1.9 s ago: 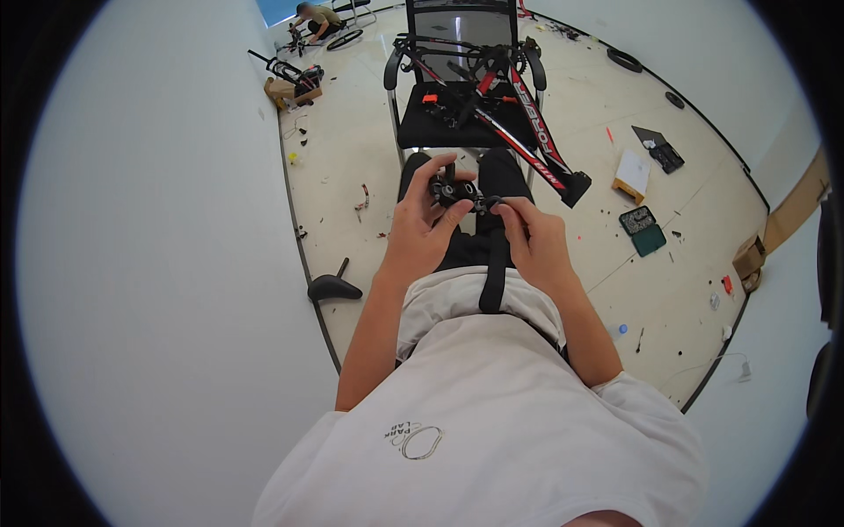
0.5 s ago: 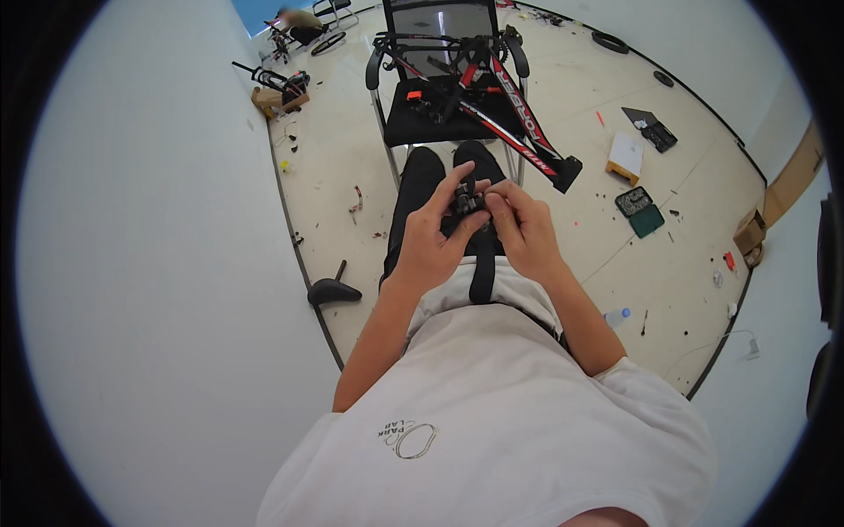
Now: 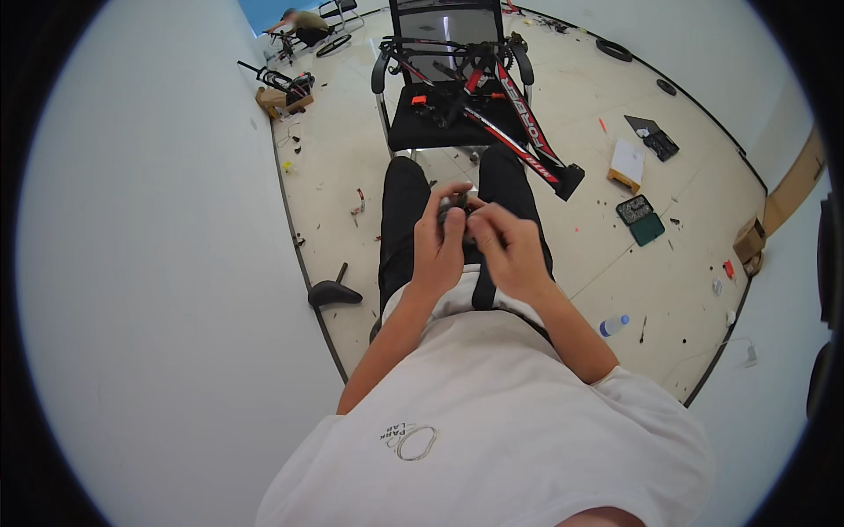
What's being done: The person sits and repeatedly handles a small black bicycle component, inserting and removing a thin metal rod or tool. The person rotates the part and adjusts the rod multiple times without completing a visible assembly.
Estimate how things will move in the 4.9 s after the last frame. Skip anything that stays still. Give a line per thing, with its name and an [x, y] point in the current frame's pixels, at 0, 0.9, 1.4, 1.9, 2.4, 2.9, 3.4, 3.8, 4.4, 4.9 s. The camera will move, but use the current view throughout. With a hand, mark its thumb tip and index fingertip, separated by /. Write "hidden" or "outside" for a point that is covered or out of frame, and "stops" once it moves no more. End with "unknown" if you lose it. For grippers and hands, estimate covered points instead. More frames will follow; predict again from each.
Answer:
small black bicycle component: [455, 211] [452, 247] [464, 252] [423, 231] [461, 263] [452, 247] [451, 243] [433, 231] [450, 241] [447, 238]
metal hex key: [470, 215] [448, 220] [491, 201] [457, 216] [491, 191] [462, 233] [490, 202] [459, 248] [471, 232] [470, 257]
left hand: [460, 205]/[468, 187] [432, 203]/[450, 229] [480, 232]/[477, 254] [435, 191]/[436, 221] [478, 228]/[481, 252] [467, 222]/[467, 216] [465, 214]/[469, 215] [439, 195]/[442, 199] [461, 210]/[465, 210] [458, 212]/[460, 212]
right hand: [473, 222]/[469, 222] [453, 230]/[462, 237] [484, 182]/[490, 193] [473, 242]/[471, 236] [489, 208]/[479, 190] [472, 249]/[459, 231] [517, 222]/[488, 196] [477, 257]/[449, 259] [491, 245]/[463, 238] [487, 301]/[464, 284]

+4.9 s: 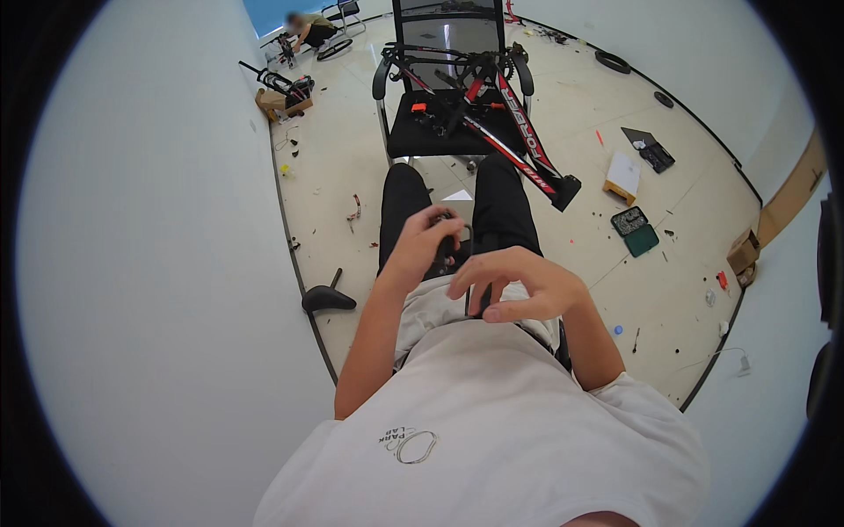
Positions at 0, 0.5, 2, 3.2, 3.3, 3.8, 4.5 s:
small black bicycle component: [446, 246] [448, 244] [438, 246] [437, 234] [441, 238] [458, 257] [469, 241]
metal hex key: [470, 266] [465, 261] [478, 220] [459, 257] [458, 255] [460, 277] [458, 266]
left hand: [457, 221]/[459, 221] [454, 214]/[462, 218] [461, 224]/[454, 228] [440, 193]/[448, 202] [444, 193]/[453, 206] [465, 216]/[475, 220] [482, 229]/[486, 239]
right hand: [486, 310]/[463, 292] [477, 316]/[453, 299] [476, 273]/[443, 233] [468, 300]/[454, 287] [463, 303]/[460, 288] [463, 279]/[475, 246] [456, 270]/[481, 235]

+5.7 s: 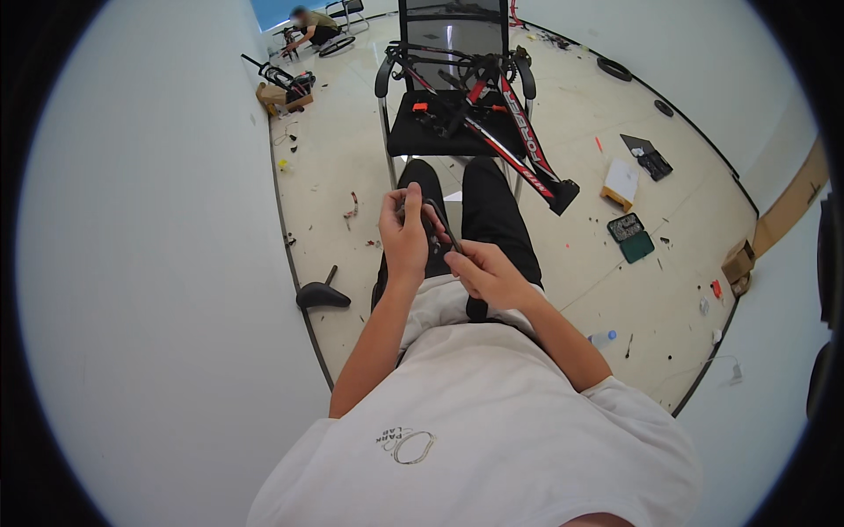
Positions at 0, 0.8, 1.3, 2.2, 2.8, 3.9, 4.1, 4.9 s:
small black bicycle component: [427, 232] [429, 234] [459, 265] [473, 255] [458, 242] [457, 240] [454, 239] [445, 231]
metal hex key: [447, 231] [449, 230] [506, 224] [498, 195] [489, 197] [485, 184] [466, 208] [474, 205]
left hand: [414, 184]/[418, 198] [418, 187]/[428, 208] [486, 240]/[485, 246] [485, 228]/[490, 230] [466, 213]/[472, 215] [466, 209]/[471, 210] [462, 208]/[467, 211] [459, 204]/[460, 203]
right hand: [448, 258]/[451, 270] [454, 252]/[464, 259] [525, 195]/[515, 193] [530, 189]/[493, 198] [514, 198]/[485, 208] [505, 175]/[475, 202] [508, 190]/[462, 221] [499, 183]/[474, 219]

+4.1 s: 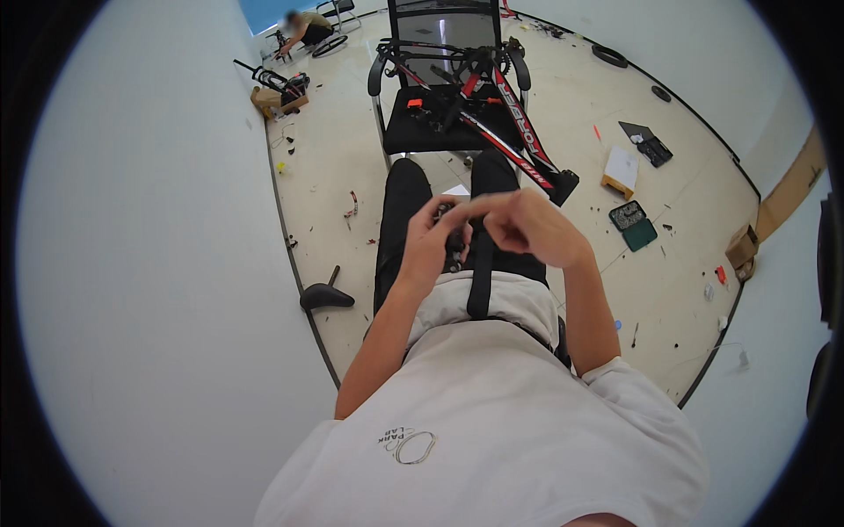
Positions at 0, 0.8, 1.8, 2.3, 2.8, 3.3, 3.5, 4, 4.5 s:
small black bicycle component: [452, 237] [442, 229] [430, 221] [450, 225] [447, 222] [427, 219] [431, 219] [407, 212] [445, 226]
metal hex key: [462, 207] [471, 202] [470, 238] [480, 164] [477, 190] [468, 233] [464, 213] [451, 224] [478, 196]
left hand: [458, 205]/[464, 208] [455, 202]/[456, 201] [451, 203]/[444, 204] [475, 214]/[466, 215] [469, 209]/[463, 209] [447, 198]/[441, 201] [450, 199]/[444, 202] [420, 186]/[422, 190] [457, 197]/[457, 207]
right hand: [503, 186]/[458, 220] [494, 179]/[471, 216] [510, 220]/[465, 263] [521, 124]/[463, 158] [499, 164]/[475, 191] [499, 246]/[466, 265] [478, 215]/[465, 239] [487, 248]/[487, 276] [482, 185]/[468, 191]

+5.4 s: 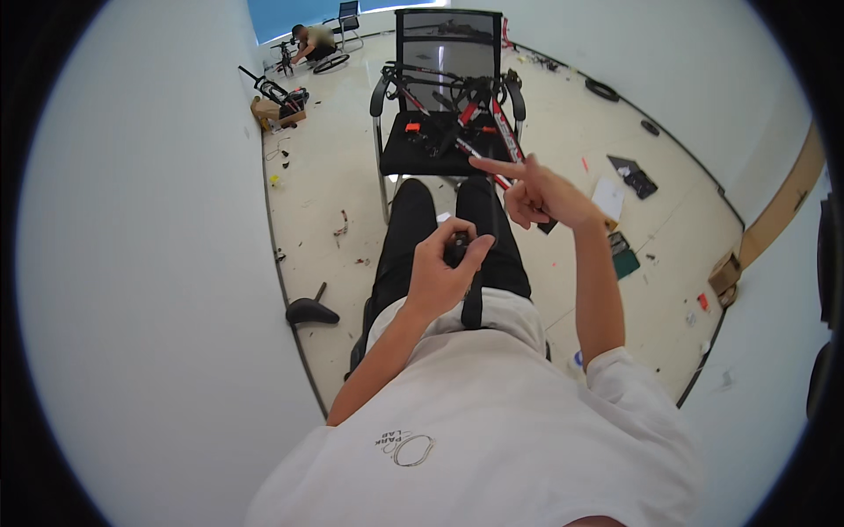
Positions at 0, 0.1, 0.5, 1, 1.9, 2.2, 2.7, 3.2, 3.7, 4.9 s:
small black bicycle component: [456, 249] [444, 234] [468, 244] [461, 242] [457, 243] [431, 231] [435, 232] [434, 237] [447, 237] [457, 282]
metal hex key: [494, 207] [484, 220] [502, 214] [502, 209] [494, 204] [460, 248] [456, 232] [467, 210] [475, 190] [460, 284]
left hand: [483, 237]/[472, 242] [478, 222]/[465, 229] [492, 230]/[479, 237] [487, 235]/[473, 240] [479, 231]/[471, 240] [453, 214]/[448, 228] [455, 217]/[454, 229] [458, 219]/[455, 234] [466, 218]/[463, 232] [464, 231]/[471, 253]
right hand: [526, 165]/[480, 187] [508, 203]/[478, 235] [541, 182]/[487, 208] [530, 198]/[490, 222] [522, 208]/[490, 170] [482, 299]/[452, 275] [487, 280]/[455, 260] [496, 254]/[459, 233] [501, 214]/[467, 189] [459, 287]/[459, 263]

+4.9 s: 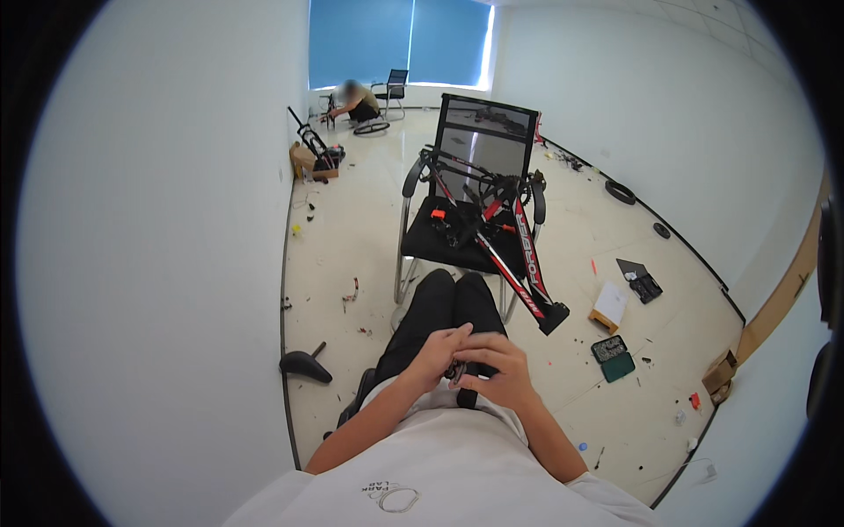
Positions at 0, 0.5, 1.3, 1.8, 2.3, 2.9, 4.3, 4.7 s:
small black bicycle component: [455, 370] [438, 336] [436, 331] [452, 371] [433, 335] [437, 335] [457, 347] [450, 335]
metal hex key: [459, 373] [456, 343] [454, 340] [497, 348] [454, 352] [459, 349] [483, 322] [473, 321]
left hand: [469, 325]/[472, 346] [434, 299]/[440, 316] [439, 297]/[437, 317] [485, 362]/[472, 367] [446, 312]/[444, 318] [455, 322]/[449, 326] [477, 336]/[469, 340] [474, 332]/[464, 333]
right hand: [457, 376]/[461, 354] [463, 370]/[461, 336] [457, 365]/[448, 363] [508, 340]/[502, 329] [461, 386]/[453, 360] [495, 355]/[466, 362] [525, 277]/[481, 287] [500, 318]/[475, 331]

